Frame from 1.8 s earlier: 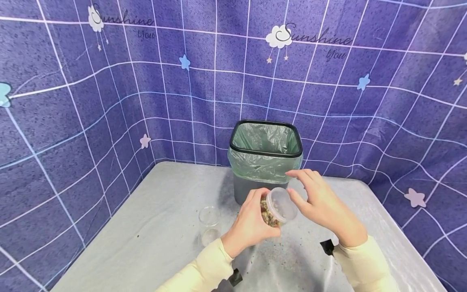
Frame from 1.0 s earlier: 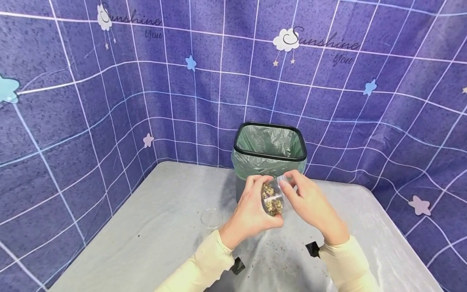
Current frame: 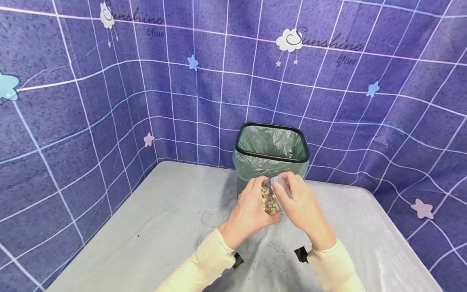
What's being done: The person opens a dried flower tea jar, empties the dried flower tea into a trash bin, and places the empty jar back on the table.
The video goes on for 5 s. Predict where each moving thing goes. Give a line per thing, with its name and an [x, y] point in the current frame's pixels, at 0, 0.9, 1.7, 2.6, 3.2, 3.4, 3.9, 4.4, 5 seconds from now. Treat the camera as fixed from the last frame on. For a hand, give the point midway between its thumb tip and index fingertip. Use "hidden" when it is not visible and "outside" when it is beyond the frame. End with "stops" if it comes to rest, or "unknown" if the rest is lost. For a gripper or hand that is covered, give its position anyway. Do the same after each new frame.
right hand: [272, 182] [270, 181] [267, 183] [269, 185] [269, 188] [269, 190] [269, 195] stops

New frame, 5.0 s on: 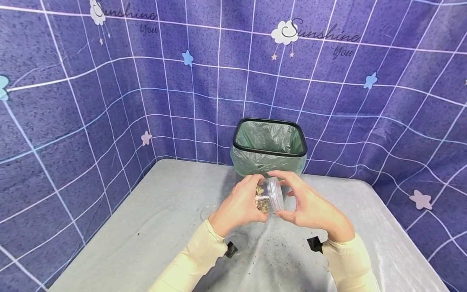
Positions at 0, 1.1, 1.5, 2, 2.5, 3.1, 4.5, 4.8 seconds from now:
right hand: [269, 194] [271, 185] [271, 189] [269, 189] [270, 190] [270, 193] [276, 193] [281, 193]

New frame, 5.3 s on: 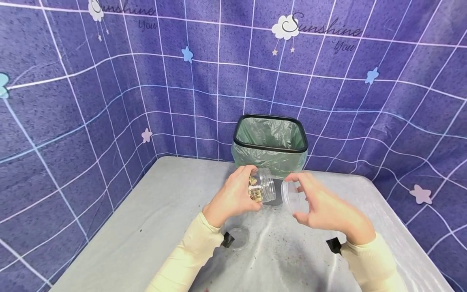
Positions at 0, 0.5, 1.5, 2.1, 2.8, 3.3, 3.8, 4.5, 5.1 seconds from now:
translucent plastic screw lid: [290, 197] [296, 215] [282, 237] [302, 243] [302, 245] stops
right hand: [286, 198] [287, 213] [271, 234] [291, 241] [293, 243] [293, 244] [292, 244] [291, 215] [290, 181]

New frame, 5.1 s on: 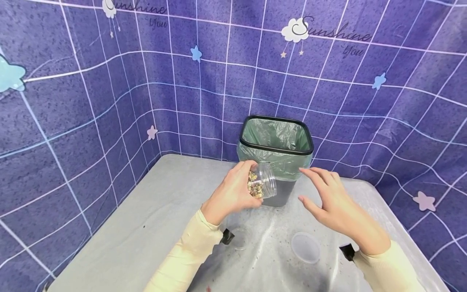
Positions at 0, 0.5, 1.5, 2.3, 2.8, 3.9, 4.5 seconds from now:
clear plastic tea jar: [260, 181] [259, 179] [259, 180] [257, 178] [257, 176] [256, 146] [258, 113]
left hand: [253, 184] [252, 181] [253, 182] [251, 181] [251, 179] [251, 151] [252, 118]
right hand: [296, 182] [295, 159] [284, 155] [286, 159] stops

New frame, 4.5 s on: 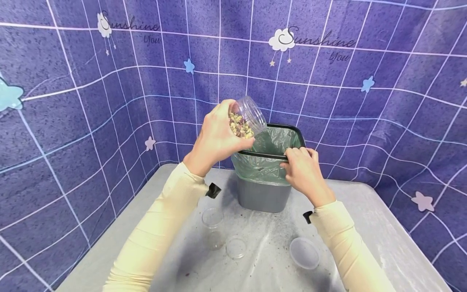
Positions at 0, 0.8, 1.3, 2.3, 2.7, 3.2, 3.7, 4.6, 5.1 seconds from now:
clear plastic tea jar: [245, 119] [246, 107] [247, 110] [254, 119] [254, 122] [254, 124] stops
left hand: [239, 124] [239, 112] [239, 115] [245, 124] [245, 125] [245, 126] [245, 125] [248, 122] [251, 122]

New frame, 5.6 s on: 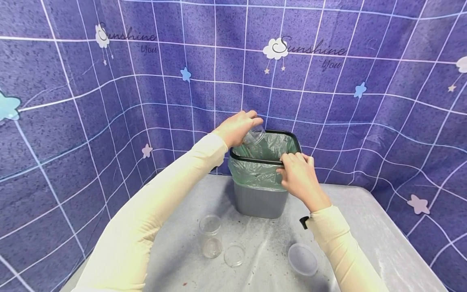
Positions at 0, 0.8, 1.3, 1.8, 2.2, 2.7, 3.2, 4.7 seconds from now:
clear plastic tea jar: [253, 132] [255, 134] [261, 136] [265, 135] [266, 134] [269, 131] [265, 120] [248, 123]
left hand: [246, 132] [254, 131] [262, 135] [265, 133] [265, 132] [261, 127] [257, 122] [246, 127]

